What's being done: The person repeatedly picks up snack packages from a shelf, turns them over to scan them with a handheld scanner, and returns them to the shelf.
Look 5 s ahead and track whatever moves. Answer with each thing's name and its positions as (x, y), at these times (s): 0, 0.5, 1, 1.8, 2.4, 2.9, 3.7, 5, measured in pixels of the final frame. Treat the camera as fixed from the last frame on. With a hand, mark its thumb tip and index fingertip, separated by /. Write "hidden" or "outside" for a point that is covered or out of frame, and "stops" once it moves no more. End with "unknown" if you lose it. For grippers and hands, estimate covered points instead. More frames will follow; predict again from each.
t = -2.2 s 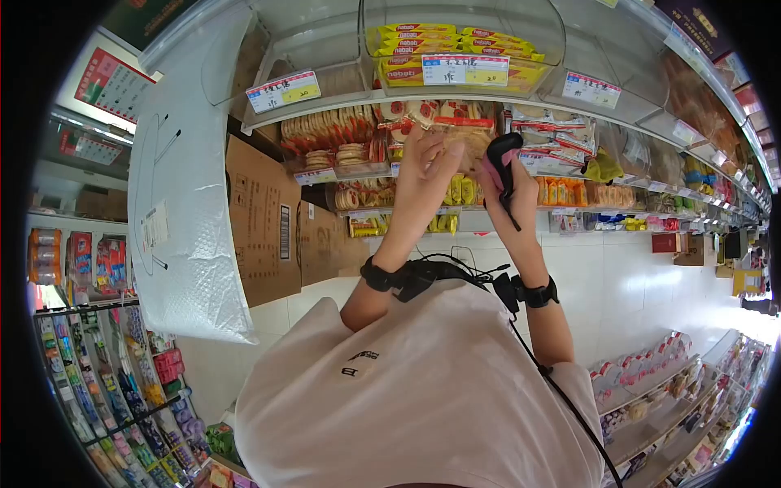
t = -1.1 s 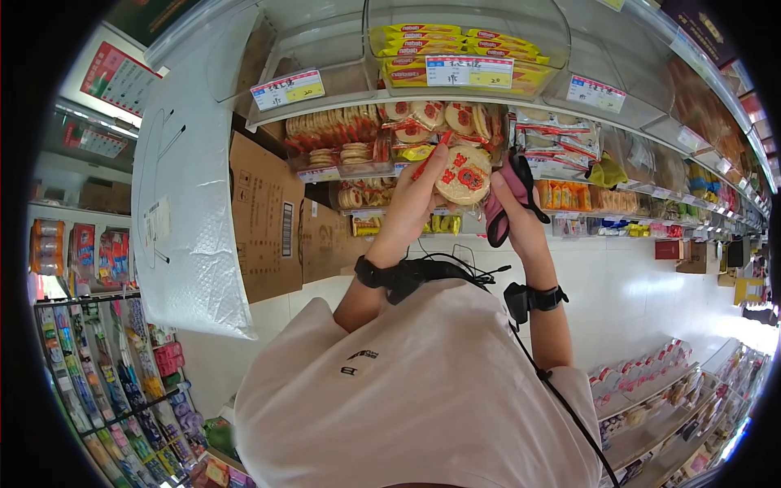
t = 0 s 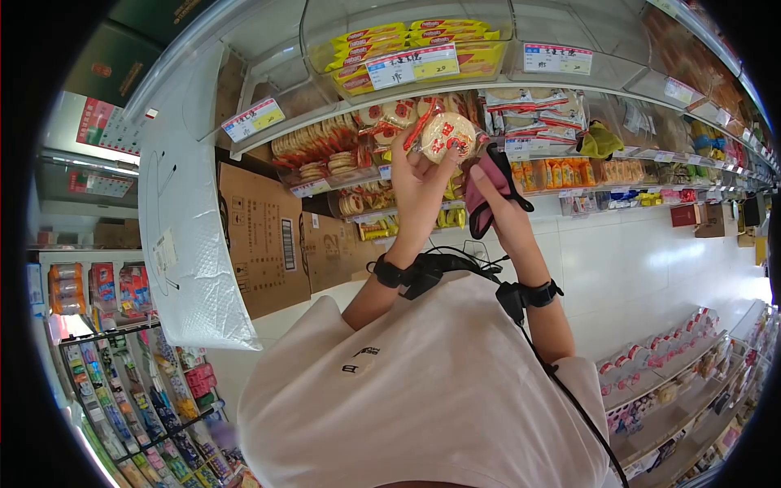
pink and black cloth: (489, 185) (483, 185) (478, 187) (480, 190) (464, 195) (434, 213) (435, 239) (438, 225)
round rice cracker packet: (448, 138) (433, 139) (396, 121) (395, 115) (391, 134) stops
left hand: (458, 151)/(422, 123) (439, 147)/(417, 134) (394, 121)/(363, 119) (407, 115)/(391, 104) (381, 128)/(372, 121) (370, 212)/(365, 225) (361, 197)/(353, 198) (354, 198)/(358, 196)
right hand: (474, 171)/(470, 169) (460, 176)/(459, 177) (462, 177)/(460, 178) (463, 181)/(459, 182) (449, 187)/(447, 185) (430, 223)/(434, 210) (429, 240)/(433, 240) (433, 228)/(436, 226)

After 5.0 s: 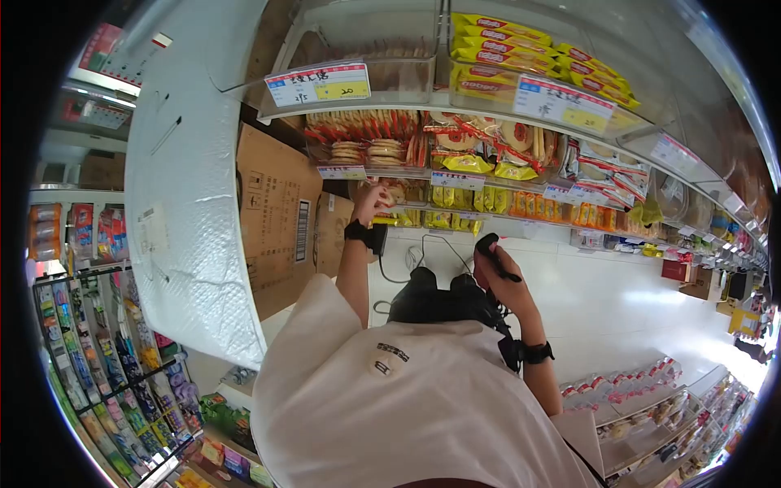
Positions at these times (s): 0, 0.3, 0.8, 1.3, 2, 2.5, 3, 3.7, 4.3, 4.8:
pink and black cloth: (487, 256) (486, 241) (509, 215) (504, 230) (526, 219) (566, 232) (560, 237) (590, 226) (540, 241) (548, 227)
round rice cracker packet: (388, 195) (405, 220) (478, 202) (524, 184) (520, 182) (542, 209) (553, 196) (537, 211) (535, 200) (532, 191)
left hand: (382, 187)/(385, 186) (410, 211)/(416, 206) (489, 202)/(494, 181) (493, 172)/(526, 179) (502, 170)/(542, 173) (528, 174)/(538, 185) (552, 189)/(524, 153) (525, 174)/(545, 172) (531, 179)/(559, 184) (516, 177)/(541, 178)
right hand: (482, 260)/(484, 256) (485, 242)/(491, 228) (511, 222)/(519, 202) (502, 242)/(517, 209) (524, 238)/(536, 219) (570, 219)/(564, 197) (549, 222)/(560, 219) (578, 225)/(586, 201) (537, 244)/(538, 217) (534, 249)/(555, 206)

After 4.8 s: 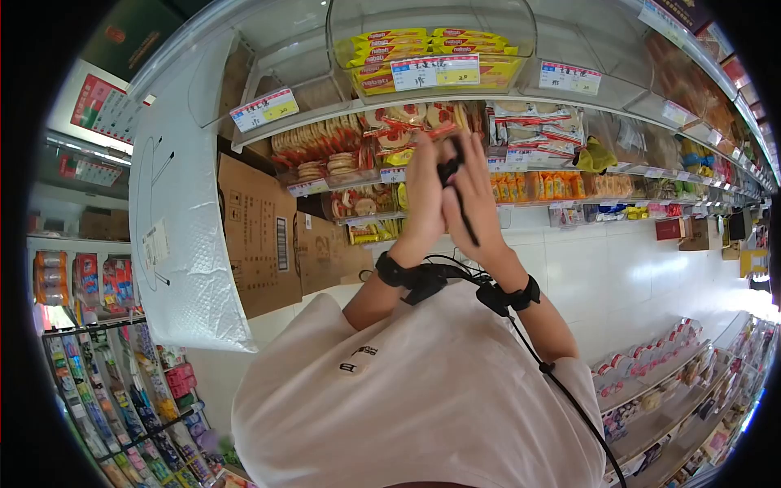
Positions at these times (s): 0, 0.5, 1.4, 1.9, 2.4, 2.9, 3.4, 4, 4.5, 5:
pink and black cloth: (451, 168) (484, 194) (479, 191) (477, 194) (450, 164) (491, 174) (500, 182) (504, 192) (516, 211) (509, 216)
round rice cracker packet: (439, 149) (454, 162) (446, 161) (440, 161) (440, 166) (459, 174) (471, 160) (465, 143) (427, 115) (434, 114)
left hand: (418, 139)/(448, 139) (423, 131)/(449, 139) (425, 126)/(441, 131) (424, 128)/(454, 125) (425, 129)/(454, 145) (431, 137)/(455, 154) (464, 149)/(470, 155) (464, 152)/(454, 129) (427, 118)/(411, 99) (444, 119)/(417, 98)
right hand: (445, 190)/(452, 150) (480, 170)/(467, 166) (475, 164)/(469, 179) (467, 178)/(466, 175) (449, 176)/(456, 145) (487, 142)/(479, 160) (496, 147)/(484, 155) (491, 173)/(484, 190) (508, 191)/(501, 216) (502, 195)/(492, 219)

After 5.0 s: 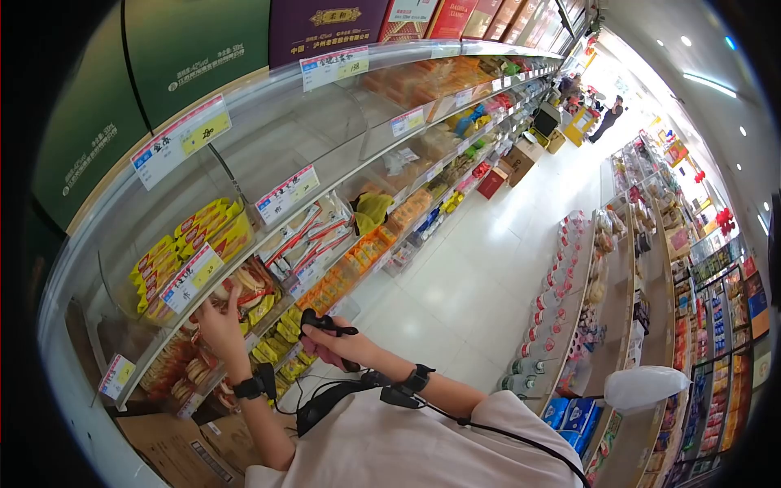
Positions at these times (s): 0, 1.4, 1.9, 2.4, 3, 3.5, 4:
pink and black cloth: (323, 337) (300, 364) (313, 374) (318, 372) (311, 363) (283, 359) (275, 347)
round rice cracker packet: hidden hidden hidden hidden (257, 393) (254, 371) (262, 386)
left hand: (232, 291)/(204, 287) (267, 387)/(264, 388) (240, 380)/(239, 387) (243, 373)/(236, 375) (248, 389)/(245, 388) (242, 379)/(239, 366) (271, 388)/(272, 375)
right hand: (305, 328)/(315, 349) (281, 353)/(288, 362) (297, 364)/(304, 375) (303, 361)/(310, 373) (300, 355)/(300, 362) (268, 361)/(275, 364) (265, 355)/(272, 348)

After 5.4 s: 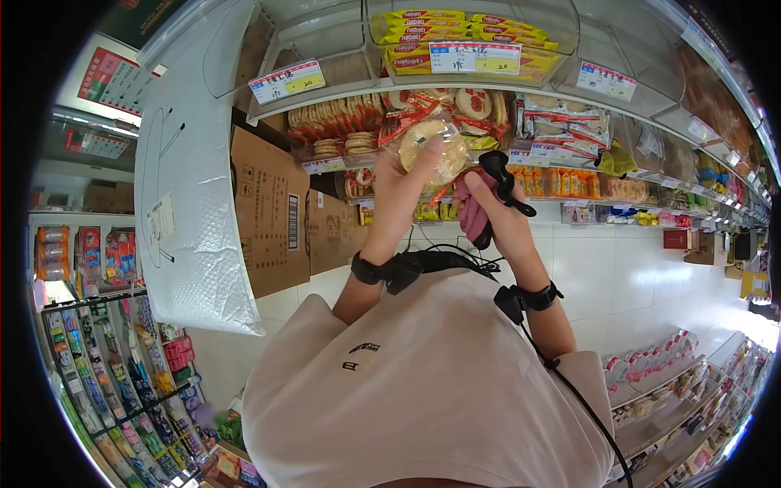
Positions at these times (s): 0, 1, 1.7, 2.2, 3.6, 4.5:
pink and black cloth: (484, 195) (458, 174) (464, 148) (485, 154) (558, 165) (521, 182)
round rice cracker packet: (432, 151) (448, 153) (452, 152) (464, 172) (502, 148) (479, 179)
left hand: (436, 140)/(441, 132) (439, 137)/(465, 130) (432, 131)/(475, 136) (443, 130)/(473, 141) (477, 172)/(470, 129) (483, 163)/(478, 136)
right hand: (470, 180)/(466, 184) (463, 182)/(470, 139) (463, 166)/(467, 130) (483, 153)/(479, 143) (536, 146)/(532, 143) (505, 175)/(501, 171)

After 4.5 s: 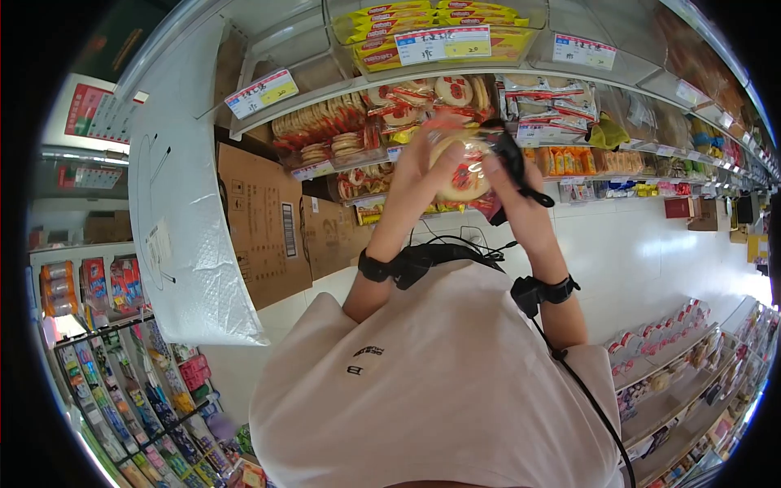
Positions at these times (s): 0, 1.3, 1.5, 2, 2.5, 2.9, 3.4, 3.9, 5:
pink and black cloth: (505, 165) (484, 179) (494, 167) (513, 149) (540, 170) (516, 172) (519, 181) (515, 187) (450, 194)
round rice cracker packet: (461, 166) (451, 158) (454, 157) (473, 154) (503, 140) (392, 107) (351, 104) (347, 107) hidden
left hand: (463, 150)/(456, 123) (440, 121)/(456, 134) (443, 140)/(445, 125) (459, 150)/(454, 128) (494, 147)/(492, 131) (380, 122)/(374, 118) (344, 99)/(333, 96) (362, 93)/(353, 91) (351, 170)/(353, 178)
right hand: (488, 159)/(484, 155) (469, 170)/(466, 177) (480, 161)/(476, 160) (498, 145)/(498, 145) (522, 162)/(518, 158) (504, 165)/(499, 162) (507, 173)/(502, 168) (502, 178)/(497, 175) (436, 190)/(436, 194)

